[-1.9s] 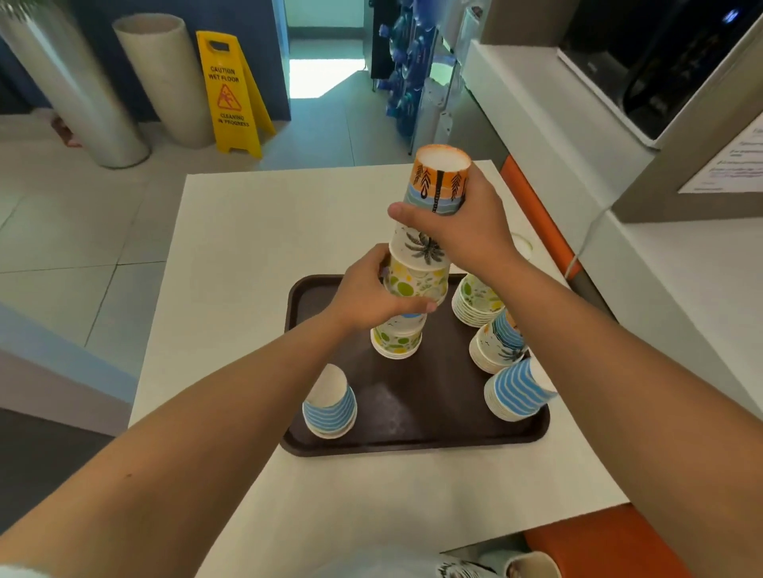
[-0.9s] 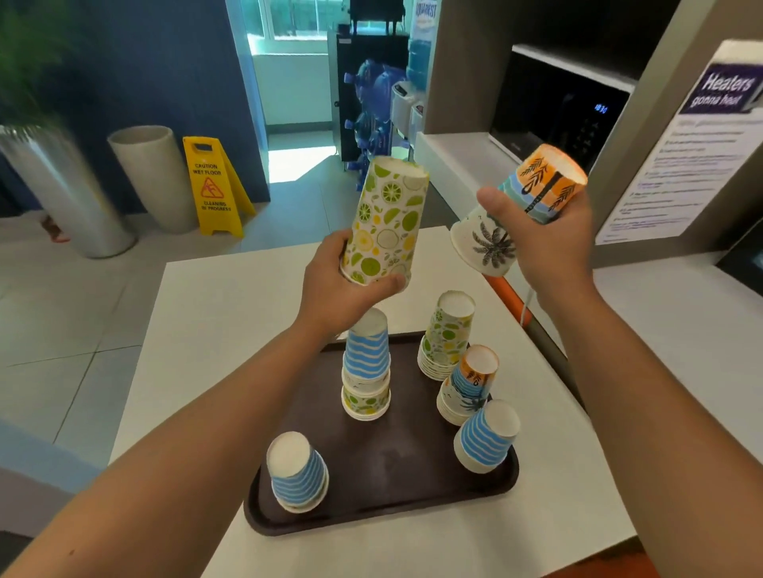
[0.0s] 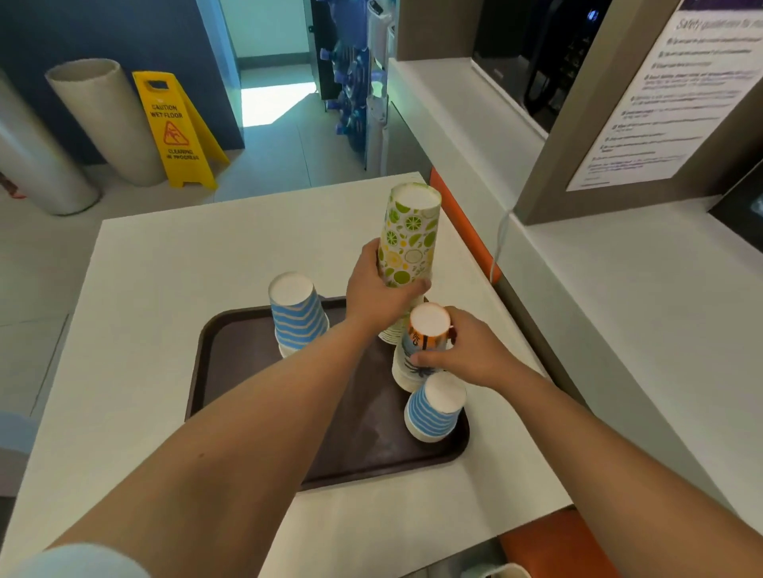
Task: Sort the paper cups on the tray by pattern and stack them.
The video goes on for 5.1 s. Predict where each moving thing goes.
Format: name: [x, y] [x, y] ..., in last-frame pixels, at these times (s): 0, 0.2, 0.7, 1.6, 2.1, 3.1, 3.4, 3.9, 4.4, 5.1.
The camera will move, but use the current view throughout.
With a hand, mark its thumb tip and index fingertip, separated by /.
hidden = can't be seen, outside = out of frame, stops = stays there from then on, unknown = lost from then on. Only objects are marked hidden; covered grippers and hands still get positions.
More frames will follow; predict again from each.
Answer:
green citrus paper cup: [408, 235] [402, 266] [403, 280] hidden hidden hidden hidden hidden hidden hidden
blue zigzag paper cups: [297, 312] [297, 312] [297, 312] [293, 310] [301, 271] [329, 218] [360, 247] [383, 270] [438, 263] [441, 315]
palm tree paper cup: hidden hidden hidden hidden [197, 307] [126, 288] [163, 345] [207, 420] [300, 428] [349, 468]
palm tree paper cup: hidden hidden hidden hidden [267, 322] [278, 307] [316, 331] [343, 370] [326, 348] [326, 348]
green citrus paper cup: hidden hidden hidden [296, 374] [292, 344] [307, 340] [340, 349] [353, 395] [342, 381] [337, 355]
left hand: [429, 280]/[391, 243] [427, 303]/[389, 274] [423, 320]/[388, 289] [294, 374]/[259, 376] [300, 367]/[280, 325] [325, 360]/[329, 326] [366, 370]/[359, 327] [379, 406]/[355, 373] [371, 386]/[335, 356] [386, 418]/[348, 376]
right hand: [408, 361]/[424, 319] [410, 357]/[423, 318] [411, 359]/[425, 321] [259, 325]/[286, 281] [272, 265]/[287, 254] [289, 196]/[316, 197] [316, 229]/[349, 220] [350, 245]/[369, 242] [405, 234]/[424, 229] [410, 298]/[427, 285]

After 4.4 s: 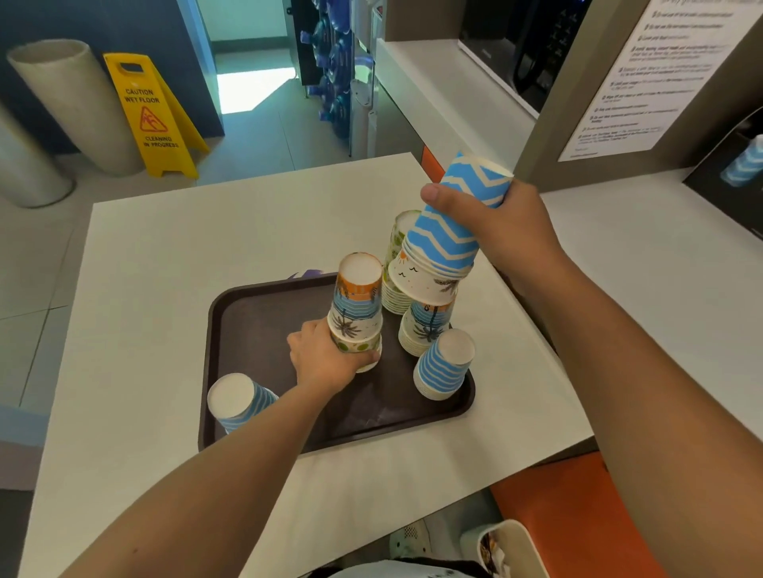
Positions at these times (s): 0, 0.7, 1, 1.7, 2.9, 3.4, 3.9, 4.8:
blue zigzag paper cups: [457, 217] [457, 268] [465, 275] [471, 299] [452, 357] [452, 359] hidden hidden
palm tree paper cup: [424, 279] [402, 382] [388, 504] [388, 504] [388, 504] [388, 504] [388, 504] [356, 474]
palm tree paper cup: [356, 298] [356, 298] [356, 298] [345, 293] [444, 282] [435, 301] hidden hidden
green citrus paper cup: [356, 344] [351, 320] stops
left hand: [385, 348]/[346, 324] [405, 370]/[366, 335] [411, 382]/[381, 329] [382, 309]/[324, 294] [462, 288]/[435, 247] [452, 315]/[419, 272] [361, 308]/[319, 289] [367, 301]/[333, 269]
right hand: [429, 188]/[442, 187] [431, 252]/[444, 241] [440, 257]/[452, 239] [441, 290]/[463, 266] [425, 365]/[453, 334] [423, 359]/[464, 312] [362, 451]/[408, 399] [374, 409]/[425, 365]

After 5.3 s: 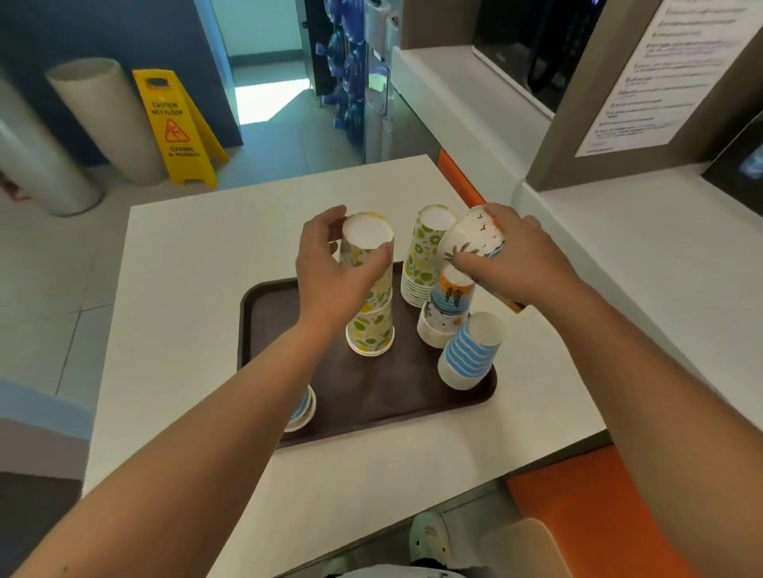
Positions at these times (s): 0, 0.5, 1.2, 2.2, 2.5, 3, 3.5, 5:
palm tree paper cup: [477, 244] [494, 236] [502, 235] hidden hidden hidden hidden hidden
green citrus paper cup: [367, 260] [397, 221] [439, 188] hidden hidden hidden hidden hidden
green citrus paper cup: [371, 330] [371, 330] [371, 330] [371, 330] [368, 313] [362, 320] [390, 253] hidden
blue zigzag paper cup: [300, 406] [300, 406] [300, 406] [300, 406] [300, 406] [267, 388] [308, 354] [347, 324]
left hand: [389, 244]/[344, 208] [419, 200]/[366, 164] [460, 179]/[418, 152] [381, 235]/[353, 211] [330, 310]/[292, 275] [302, 404]/[276, 361] [338, 364]/[317, 326] [370, 326]/[345, 311]
right hand: [450, 255]/[484, 201] [477, 261]/[467, 217] [479, 265]/[461, 226] [394, 295]/[409, 242] [342, 325]/[388, 270] [336, 326]/[366, 298] [361, 239]/[397, 216] [333, 313]/[342, 325]

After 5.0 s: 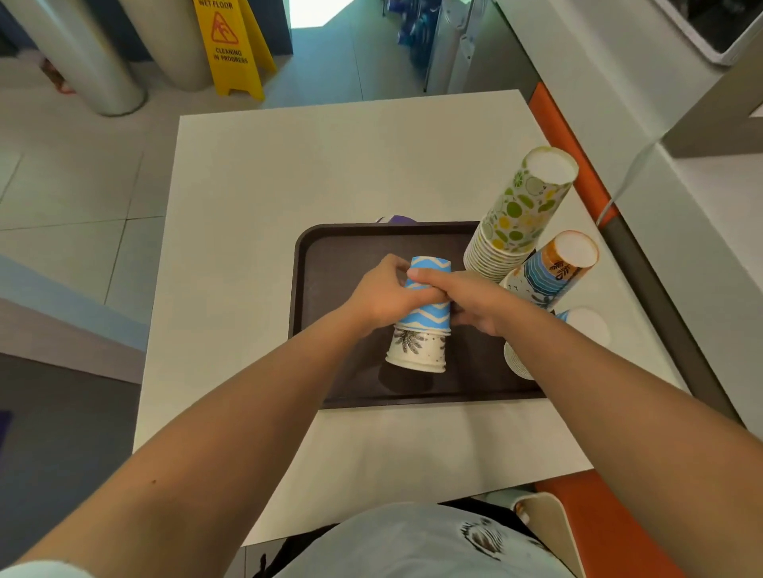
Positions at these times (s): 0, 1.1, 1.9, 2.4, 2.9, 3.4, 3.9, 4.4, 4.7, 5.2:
blue zigzag paper cup: [426, 296] [552, 212] [556, 337] hidden hidden hidden hidden hidden hidden hidden
palm tree paper cups: [417, 349] [437, 297] [575, 255] hidden hidden hidden hidden hidden hidden hidden
stack of blue zigzag cups: [572, 330] [572, 330] [565, 349] [568, 339] [565, 331] [585, 333] [581, 334] [568, 336] [570, 330] [543, 313]
stack of palm tree cups: [548, 272] [548, 272] [548, 272] [561, 271] [550, 267] [581, 260] [525, 290] [514, 294] [500, 285] [460, 293]
left hand: [446, 299]/[415, 274] [452, 300]/[436, 285] [589, 288]/[573, 227] [575, 294]/[554, 245] [546, 303]/[523, 263] [596, 285]/[566, 233] [545, 314]/[518, 264] [544, 322]/[504, 269] [535, 298]/[489, 262] [485, 270]/[462, 274]
right hand: [406, 277]/[409, 289] [555, 168]/[553, 189] [547, 343]/[580, 312] [543, 342]/[575, 308] [540, 337]/[569, 298] [569, 335]/[583, 300] [560, 333]/[593, 299] [537, 343]/[574, 301] [539, 334]/[570, 296] [526, 280]/[540, 281]

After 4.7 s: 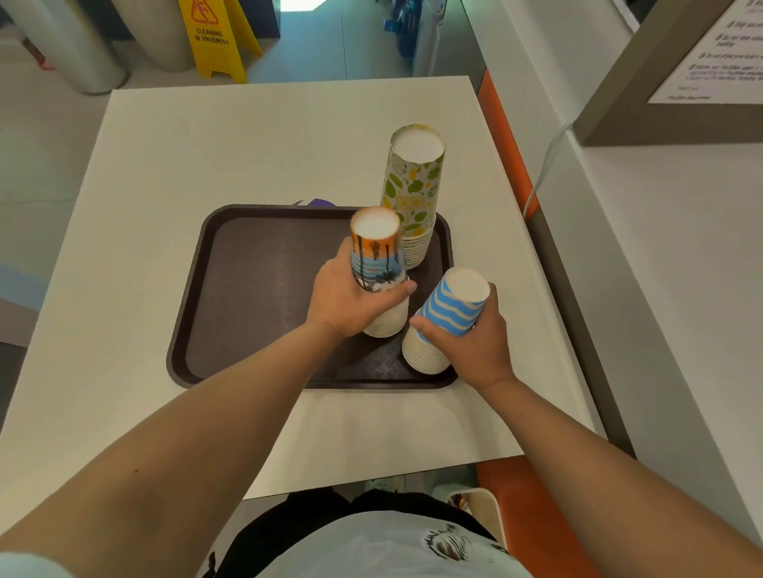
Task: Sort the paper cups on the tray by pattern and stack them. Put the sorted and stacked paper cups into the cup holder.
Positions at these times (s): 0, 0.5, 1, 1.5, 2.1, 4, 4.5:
stack of blue zigzag cups: [446, 319] [438, 303] [459, 309] [582, 350] outside outside outside
stack of palm tree cups: [380, 271] [352, 278] [359, 307] [460, 299] [719, 234] outside outside
left hand: [412, 284]/[376, 246] [377, 255]/[359, 259] [394, 272]/[381, 288] [518, 257]/[496, 279] outside/[745, 220] outside outside
right hand: [412, 322]/[453, 284] [416, 267]/[443, 270] [441, 263]/[460, 280] [567, 283]/[582, 314] outside outside outside

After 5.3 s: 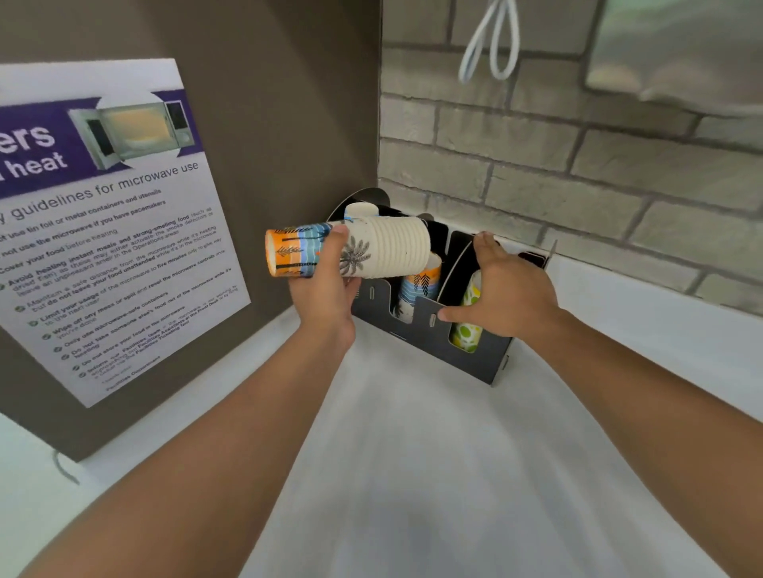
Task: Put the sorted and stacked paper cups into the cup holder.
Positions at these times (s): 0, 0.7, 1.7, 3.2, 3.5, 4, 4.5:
stack of palm tree cups: [348, 248] [422, 256] [422, 270] [422, 270] [422, 270] [422, 270] hidden
stack of green citrus cups: outside outside outside outside outside outside [397, 296]
left hand: [348, 231]/[328, 240] [449, 266]/[423, 250] [11, 547]/[55, 433] outside outside outside [214, 392]/[237, 380]
right hand: [434, 316]/[475, 229] [436, 308]/[476, 225] [148, 550]/[165, 470] outside outside outside [348, 225]/[383, 248]

